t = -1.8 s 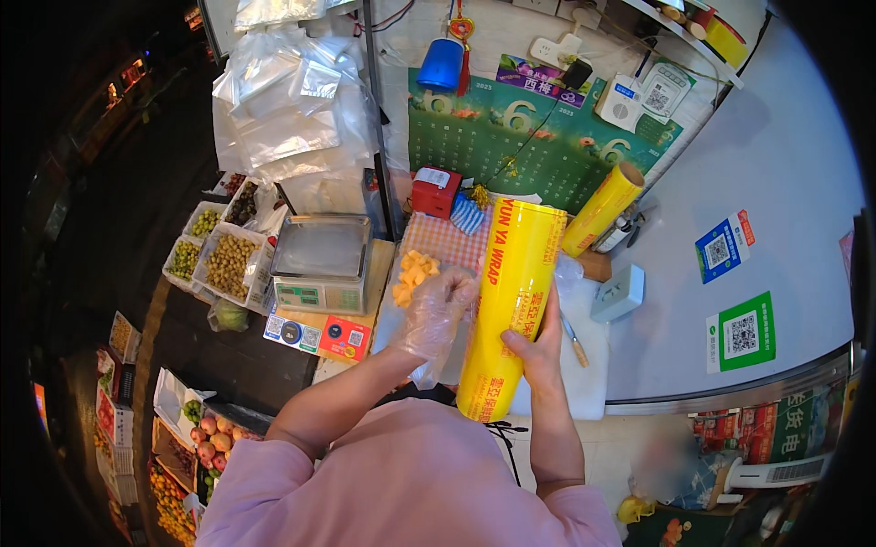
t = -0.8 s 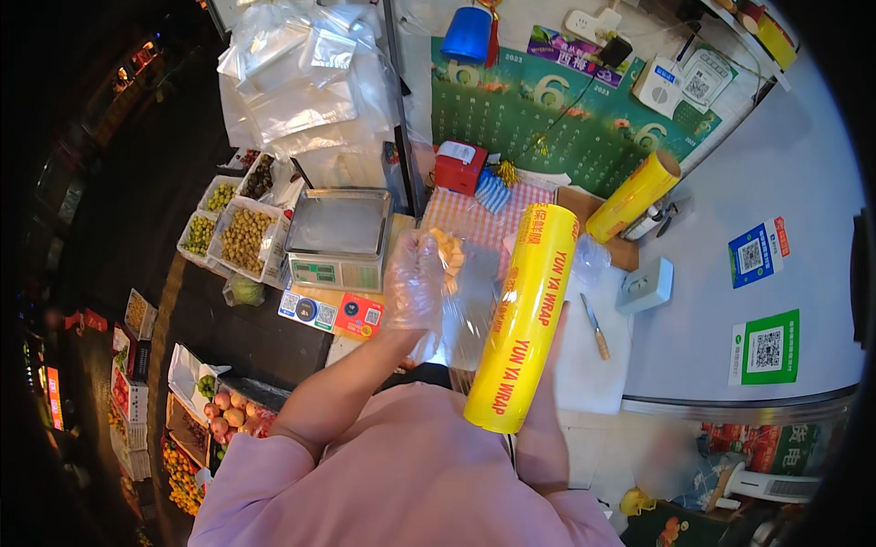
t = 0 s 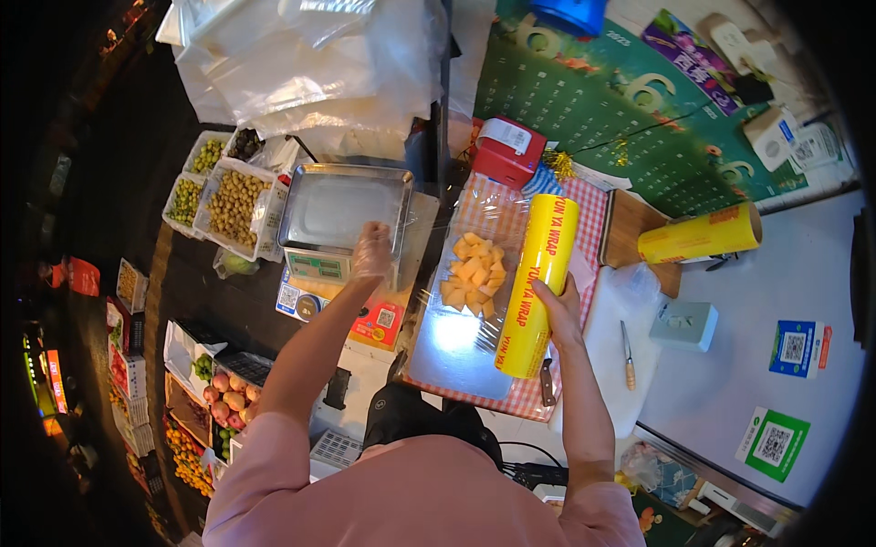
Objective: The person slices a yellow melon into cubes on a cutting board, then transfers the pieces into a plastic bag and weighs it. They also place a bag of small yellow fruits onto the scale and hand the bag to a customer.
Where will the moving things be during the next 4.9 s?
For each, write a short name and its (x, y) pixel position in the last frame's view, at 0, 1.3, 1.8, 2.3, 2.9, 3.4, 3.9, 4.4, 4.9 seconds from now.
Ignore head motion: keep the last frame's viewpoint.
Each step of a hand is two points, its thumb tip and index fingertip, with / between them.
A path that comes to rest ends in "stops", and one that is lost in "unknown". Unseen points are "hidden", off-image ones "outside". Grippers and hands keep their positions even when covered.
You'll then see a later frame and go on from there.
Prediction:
yellow cling film roll: (537, 284) (496, 285) (529, 330) (515, 387) (564, 276) (605, 235) (615, 189) (618, 209) (618, 209)
clear tray of melon cubes: (472, 273) (442, 275) (441, 334) (458, 408) (512, 421) (573, 415) (558, 417) (444, 416) (311, 470)
left hand: (383, 224)/(385, 229) (415, 258)/(426, 256) (400, 325)/(429, 305) (416, 401)/(451, 358) (445, 414)/(484, 378) (524, 441)/(543, 376) (522, 461)/(527, 396) (416, 466)/(429, 411) (246, 459)/(272, 442)
right hand: (535, 282)/(547, 267) (513, 279)/(496, 276) (547, 318)/(526, 299) (504, 381)/(517, 335) (516, 375)/(562, 334) (557, 267)/(592, 249) (580, 218)/(612, 209) (495, 359)/(464, 330) (295, 444)/(289, 417)

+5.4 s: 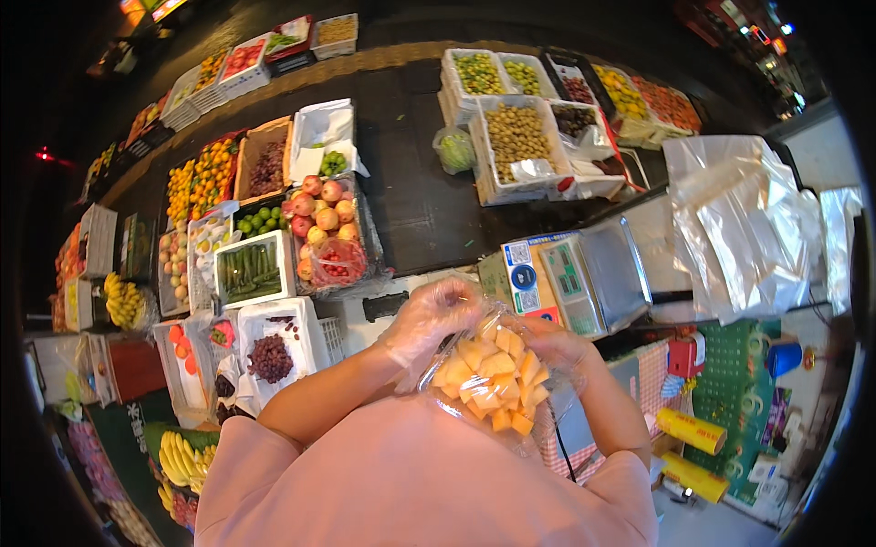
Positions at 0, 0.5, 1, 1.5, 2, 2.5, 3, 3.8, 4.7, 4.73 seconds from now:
clear tray of melon cubes: (493, 379) (526, 301) (498, 266) (482, 144) (552, 161) (607, 240) (610, 268) stops
clear plastic carrier bag: hidden hidden hidden hidden hidden hidden hidden hidden (561, 173) (544, 170)
left hand: (480, 306)/(477, 304) (490, 217)/(493, 225) (460, 197)/(471, 200) (371, 138)/(411, 140) (473, 150)/(491, 157) (467, 180)/(467, 191) (414, 198)/(414, 204) (452, 199)/(451, 206) (525, 187)/(531, 205) (521, 176)/(528, 193)
right hand: (530, 341)/(489, 326) (550, 259)/(506, 249) (530, 221)/(493, 219) (536, 145)/(508, 132) (595, 184)/(575, 164) (630, 252)/(618, 239) (635, 346)/(635, 348) (683, 334)/(684, 337) (525, 223)/(528, 218) (517, 218)/(520, 214)

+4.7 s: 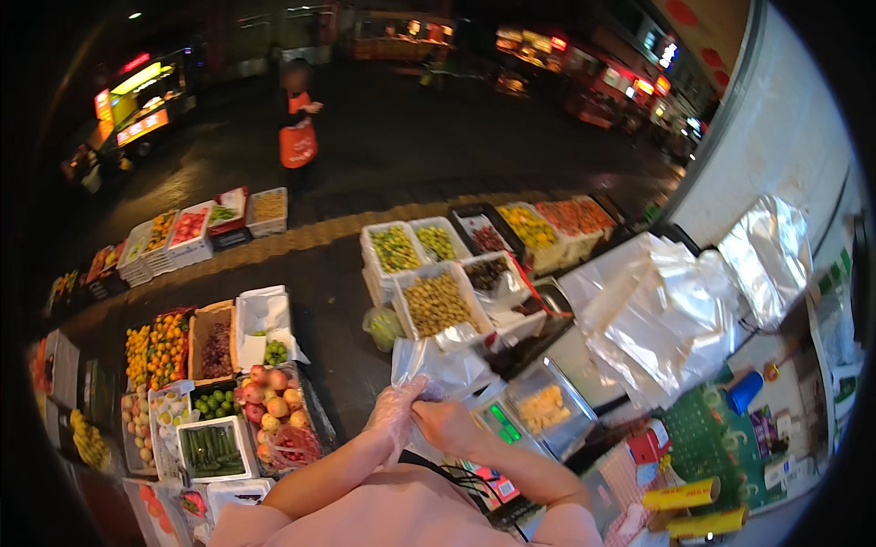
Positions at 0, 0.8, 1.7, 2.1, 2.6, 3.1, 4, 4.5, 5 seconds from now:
clear tray of melon cubes: (543, 408) (543, 408) (543, 408) (543, 408) (543, 408) (543, 408) (536, 404) (464, 412) (345, 342)
clear plastic carrier bag: (438, 369) (359, 393) (365, 400) (376, 394) (372, 406) (372, 399) (357, 429) (365, 393) (325, 352)
left hand: (418, 382)/(430, 390) (313, 366)/(317, 374) (318, 372)/(322, 377) (305, 368)/(297, 367) (317, 409)/(310, 406) (342, 400)/(344, 390) (343, 410)/(339, 416) (349, 378)/(348, 367) (359, 477)/(358, 455)
right hand: (423, 416)/(425, 411) (418, 392)/(400, 395) (425, 387)/(415, 395) (415, 383)/(411, 387) (422, 388)/(433, 390) (402, 389)/(396, 373) (559, 401)/(549, 400) (494, 391)/(468, 392) (378, 340)/(363, 335)

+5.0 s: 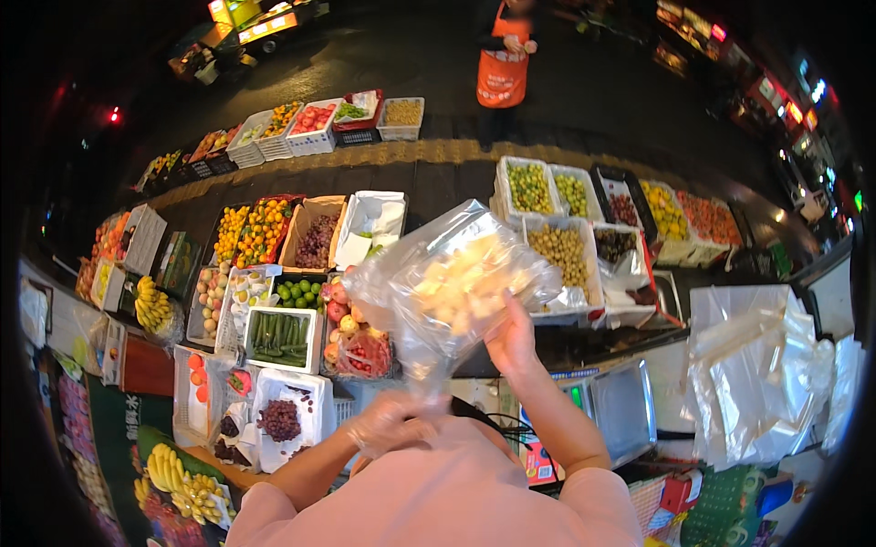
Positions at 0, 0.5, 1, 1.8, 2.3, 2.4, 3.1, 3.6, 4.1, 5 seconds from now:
clear tray of melon cubes: (468, 280) (432, 303) (394, 333) (350, 317) (363, 276) (410, 232) (552, 133) (549, 128) (525, 107) (453, 51)
clear plastic carrier bag: (445, 287) (439, 309) (417, 336) (356, 307) (406, 259) (448, 212) (556, 134) (548, 133) (526, 112) (468, 45)
left hand: (428, 431)/(437, 407) (387, 258)/(407, 262) (394, 317)/(416, 310) (366, 304)/(384, 299) (356, 288)/(388, 292) (343, 288)/(370, 294) (364, 269)/(380, 276) (368, 269)/(380, 277) (351, 299)/(363, 306) (356, 348)/(368, 350)
right hand: (508, 293)/(492, 280) (489, 264)/(460, 256) (437, 261)/(439, 241) (387, 319)/(396, 328) (422, 167)/(421, 178) (470, 111)/(469, 119) (568, 92)/(574, 90) (555, 95)/(554, 99) (542, 75)/(539, 81) (453, 158)/(444, 164)

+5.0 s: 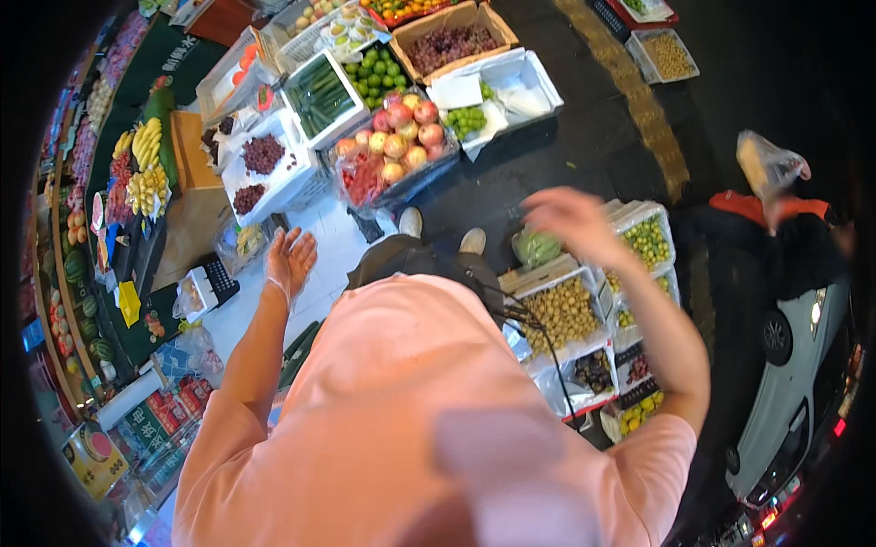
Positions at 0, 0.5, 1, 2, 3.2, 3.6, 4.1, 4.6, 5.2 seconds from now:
left hand: (281, 231)/(300, 232) (269, 230)/(287, 230) (267, 219)/(287, 218) (278, 198)/(298, 199) (281, 206)/(300, 206) (289, 204)/(308, 203) (296, 200)/(318, 200) (294, 177)/(313, 175) (311, 115)/(332, 114)
right hand: (541, 218)/(531, 204) (409, 295)/(401, 281) (418, 297)/(423, 291) (462, 289)/(462, 297) (438, 259)/(430, 269) (458, 266)/(456, 275) (511, 315)/(511, 307) unknown

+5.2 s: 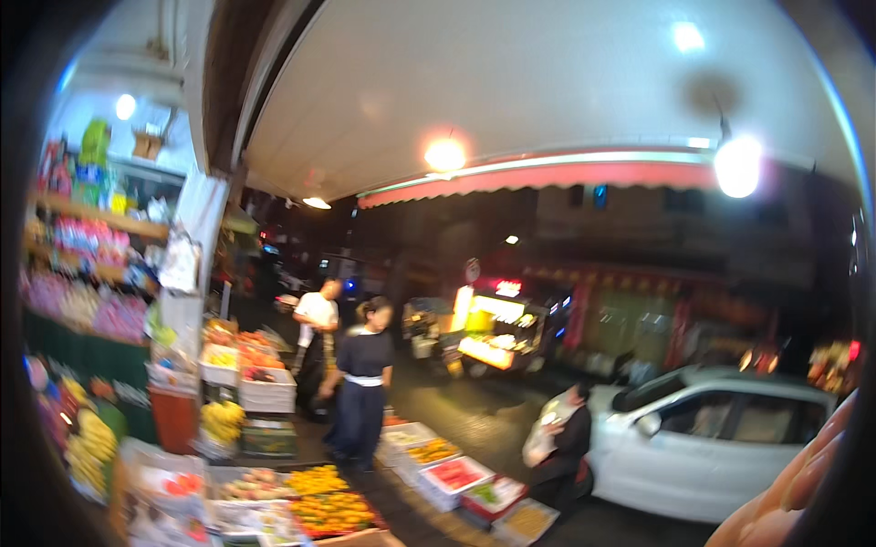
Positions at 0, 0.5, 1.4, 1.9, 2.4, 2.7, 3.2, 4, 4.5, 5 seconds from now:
right hand: outside/(647, 530) outside outside outside outside outside unknown

